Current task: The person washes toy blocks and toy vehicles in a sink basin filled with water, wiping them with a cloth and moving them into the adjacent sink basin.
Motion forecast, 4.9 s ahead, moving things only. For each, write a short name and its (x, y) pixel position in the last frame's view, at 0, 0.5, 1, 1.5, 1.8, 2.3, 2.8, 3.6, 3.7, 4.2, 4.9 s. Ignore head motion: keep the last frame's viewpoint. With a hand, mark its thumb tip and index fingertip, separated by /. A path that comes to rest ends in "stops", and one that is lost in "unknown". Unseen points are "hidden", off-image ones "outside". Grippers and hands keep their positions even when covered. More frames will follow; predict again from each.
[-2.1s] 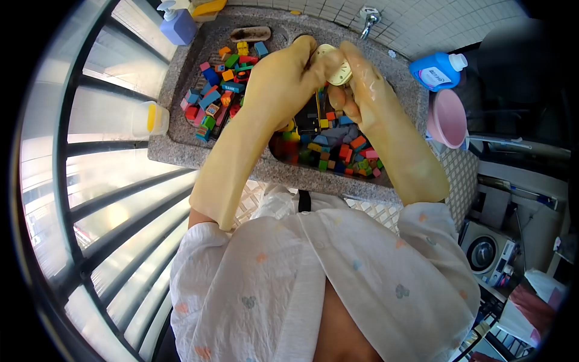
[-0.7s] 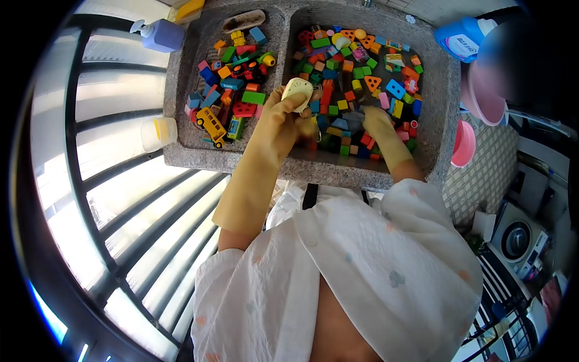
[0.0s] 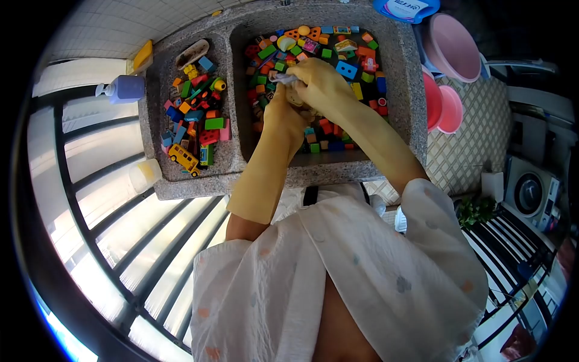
toy camera keychain: (293, 92) (286, 93) (286, 90) (285, 91) (283, 84) (296, 71) (273, 27) outside (380, 11) (337, 81) (219, 125)
grey cloth: (284, 79) (284, 83) (283, 80) (315, 90) (331, 101) stops
left hand: (297, 86)/(301, 86) (283, 85)/(287, 84) (296, 101)/(288, 87) (269, 81)/(294, 81) (264, 70)/(298, 74) (315, 83)/(289, 33) (284, 51)/outside (227, 81)/(189, 61) (218, 101)/(192, 87) (263, 119)/(252, 105) (238, 135)/(214, 109)
right hand: (297, 84)/(292, 72) (292, 91)/(285, 80) (291, 85)/(286, 74) (317, 85)/(322, 76) (334, 90)/(335, 83) (312, 67)/(299, 52) (277, 51)/outside (354, 0)/outside (366, 7)/outside (337, 76)/(344, 75) (220, 110)/(223, 112)

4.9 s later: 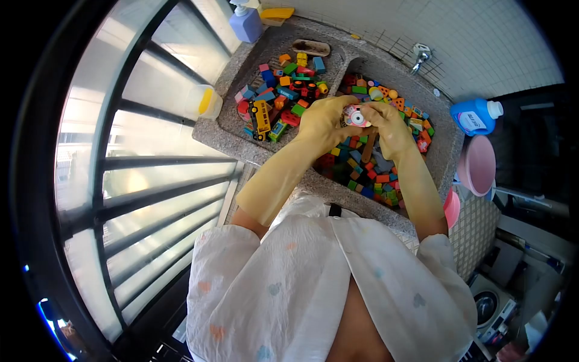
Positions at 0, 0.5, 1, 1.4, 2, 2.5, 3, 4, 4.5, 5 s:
toy camera keychain: (356, 116) (243, 144) (229, 126) (234, 122) stops
yellow toy school bus: (261, 119) (261, 119) (261, 119) (261, 119) (258, 112) (336, 106) (354, 123) (295, 70) (285, 66) (281, 57)
left hand: (358, 133)/(353, 103) (248, 151)/(229, 144) (230, 137)/(219, 129) (230, 134)/(215, 122) (271, 123)/(250, 113) (309, 98)/(328, 111) (352, 109)/(364, 118) (309, 73)/(297, 65) (294, 72)/(290, 59) (363, 110)/(363, 96)
right hand: (364, 108)/(355, 110) (345, 126)/(339, 128) (348, 130)/(345, 131) (382, 135)/(378, 137) (380, 141)/(381, 141) (355, 116)/(353, 89) (374, 100)/(374, 111) (403, 159)/(405, 161) (364, 168)/(366, 168) (416, 155)/(417, 149)

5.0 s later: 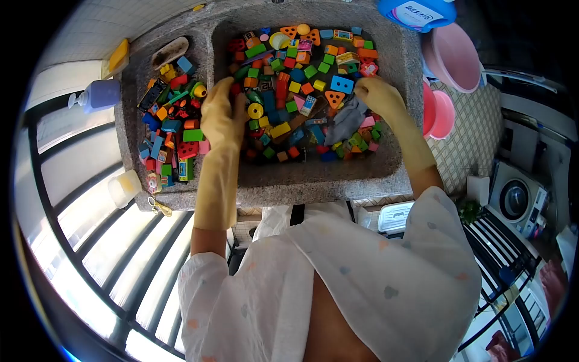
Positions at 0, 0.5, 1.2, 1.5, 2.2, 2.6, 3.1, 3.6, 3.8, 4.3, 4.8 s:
round black toy piece: hidden (319, 101) (255, 126) (203, 125) (152, 125) stops
wooden-handled brush: (295, 125) (295, 125) (295, 125) (295, 125) (289, 116) (287, 113) (282, 89) (292, 8) outside outside (290, 11)
white snowflake piece: outside outside outside outside outside outside outside outside (342, 6) (330, 30) (319, 55)
left hand: (241, 95)/(231, 79) (276, 126)/(270, 115) (249, 118)/(254, 115) (199, 125)/(189, 116) (265, 128)/(261, 126) (255, 120)/(249, 117) (274, 105)/(294, 114) (315, 7)/(327, 9) (336, 1)/(334, 11) (321, 7)/(318, 3) (283, 12)/(296, 1)
right hand: (357, 92)/(357, 82) (317, 95)/(320, 92) (311, 111)/(329, 85) (295, 126)/(284, 95) (330, 113)/(334, 107) (327, 110)/(328, 104) (336, 68)/(341, 74) (358, 16)/(351, 8) (354, 52)/(357, 50) (322, 105)/(324, 103) (325, 55)/(324, 56)

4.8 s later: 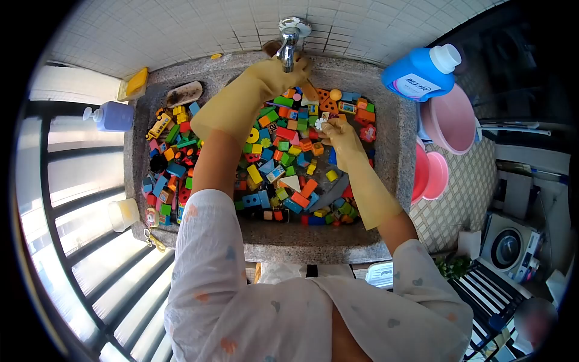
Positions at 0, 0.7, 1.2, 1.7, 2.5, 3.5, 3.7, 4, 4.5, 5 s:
grey cloth: (333, 192) (333, 192) (333, 192) (333, 192) (333, 192) (293, 173) (285, 166) (310, 154) hidden hidden
wooden-handled brush: (299, 77) (330, 57) stops
white snowflake piece: (320, 124) (345, 154) (404, 156) stops
green block with holes: (351, 149) (351, 149) (351, 149) (351, 149) (329, 165) (295, 180) (288, 183) (291, 194) (157, 181) (159, 181)
left hand: (292, 77)/(306, 67) (325, 72)/(335, 59) (331, 97)/(351, 83) (297, 188)/(298, 176) (299, 171)/(295, 159) (301, 190)/(301, 179) (301, 192)/(298, 185) (283, 210)/(283, 198) (161, 196)/(146, 186) (214, 185)/(205, 171)
right hand: (326, 125)/(325, 125) (350, 157)/(352, 158) (416, 158)/(420, 160) (348, 159)/(355, 141) (341, 148)/(335, 152) (289, 178)/(296, 161) (283, 166)/(294, 158) (317, 142)/(324, 149) (324, 121)/(319, 101) (305, 146)/(302, 136)

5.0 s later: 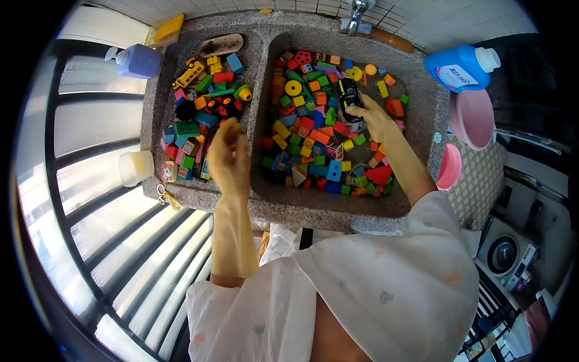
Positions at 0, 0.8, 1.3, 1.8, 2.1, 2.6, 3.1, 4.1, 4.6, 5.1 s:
grey cloth: hidden hidden (323, 128) (345, 144) (353, 150) (363, 157) (382, 163) (341, 166) stops
black toy car: (350, 99) (324, 117) (314, 102) (334, 130) (345, 148) (198, 93) (213, 76) stops
bunch of orange blocks: hidden hidden hidden hidden hidden hidden hidden (309, 147) (326, 147) (309, 146)
left hand: (258, 133)/(249, 117) (309, 106)/(308, 103) (300, 116)/(329, 109) (322, 140)/(308, 128) (327, 139)/(335, 140) (201, 100)/(187, 87) (337, 135)/(339, 126) (323, 151)/(324, 139) (342, 139)/(344, 146) (311, 132)/(317, 138)
right hand: (348, 110)/(344, 100) (319, 153)/(334, 119) (307, 159)/(307, 130) (315, 105)/(324, 104) (362, 117)/(372, 118) (362, 163)/(369, 150) (393, 152)/(388, 156) (341, 119)/(345, 123) (436, 155)/(431, 171) (431, 153)/(437, 162)

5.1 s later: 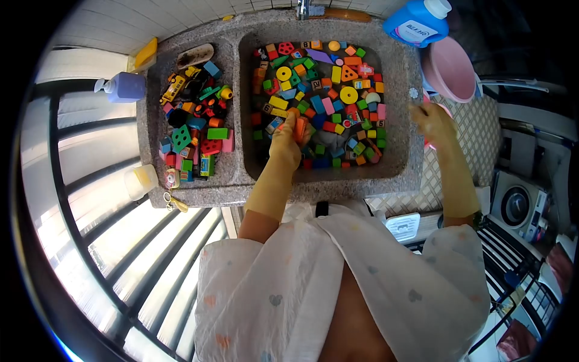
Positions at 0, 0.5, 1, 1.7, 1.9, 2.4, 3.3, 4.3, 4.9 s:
grey cloth: (326, 140) (326, 140) (331, 127) (297, 111) (317, 103) (328, 109) (348, 127) stops
bunch of orange blocks: (297, 129) (279, 130) (288, 123) (316, 131) (303, 130) (258, 132) (184, 141) stops
left hand: (292, 114)/(300, 118) (258, 119)/(281, 114) (266, 116)/(287, 106) (312, 129)/(316, 129) (288, 123)/(291, 123) (185, 136)/(175, 128) (290, 85)/(288, 82) (315, 114)/(308, 110) (329, 98)/(332, 99)
right hand: (409, 108)/(418, 116) (347, 118)/(364, 105) (334, 128)/(341, 127) (300, 107)/(310, 97) (323, 95)/(321, 96) (343, 91)/(325, 96) (357, 122)/(359, 124) (357, 116)/(356, 124) (353, 110)/(354, 108)

